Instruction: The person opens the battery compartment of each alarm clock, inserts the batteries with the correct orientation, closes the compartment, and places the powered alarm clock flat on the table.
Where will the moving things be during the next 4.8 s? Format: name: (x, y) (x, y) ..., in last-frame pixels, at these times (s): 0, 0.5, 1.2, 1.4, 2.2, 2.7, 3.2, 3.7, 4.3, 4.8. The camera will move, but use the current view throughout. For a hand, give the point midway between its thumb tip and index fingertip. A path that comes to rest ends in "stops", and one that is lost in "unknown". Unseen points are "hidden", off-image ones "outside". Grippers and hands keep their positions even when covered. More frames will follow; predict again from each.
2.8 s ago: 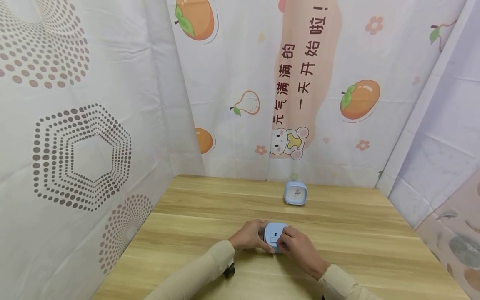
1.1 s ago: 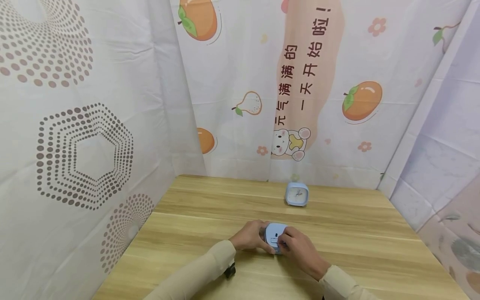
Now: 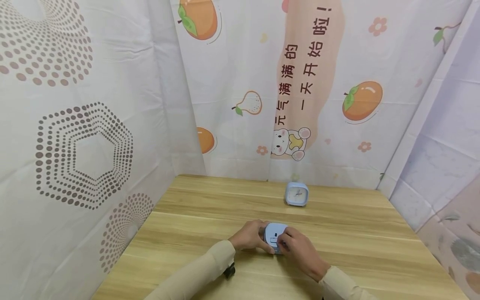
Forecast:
right hand: (279, 247) (278, 246) (278, 247) (278, 246) (278, 248) (278, 248) (279, 248) (278, 247) (279, 243) (284, 237)

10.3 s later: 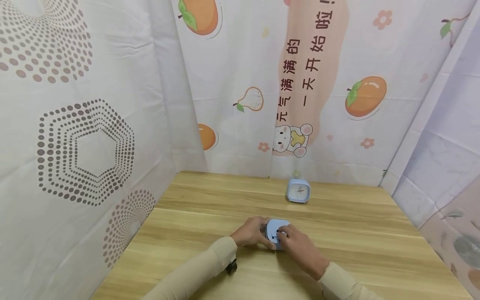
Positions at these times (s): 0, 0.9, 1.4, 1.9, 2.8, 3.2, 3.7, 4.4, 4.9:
left hand: (275, 236) (276, 238) (276, 238) (276, 238) (275, 236) (274, 236) (274, 237) (274, 229) (274, 227)

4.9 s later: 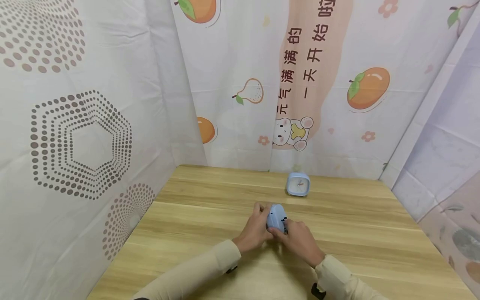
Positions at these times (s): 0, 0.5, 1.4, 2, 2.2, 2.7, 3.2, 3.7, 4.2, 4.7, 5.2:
light blue alarm clock: (277, 218) (279, 219) (275, 221) (279, 222) (279, 222) (279, 222) (275, 208) (269, 189) (265, 184) stops
left hand: (274, 221) (281, 224) (267, 222) (269, 225) (268, 227) (268, 231) (265, 215) (259, 195) (255, 189) stops
right hand: (275, 234) (278, 230) (282, 222) (286, 225) (286, 225) (288, 225) (284, 210) (276, 189) (273, 185) stops

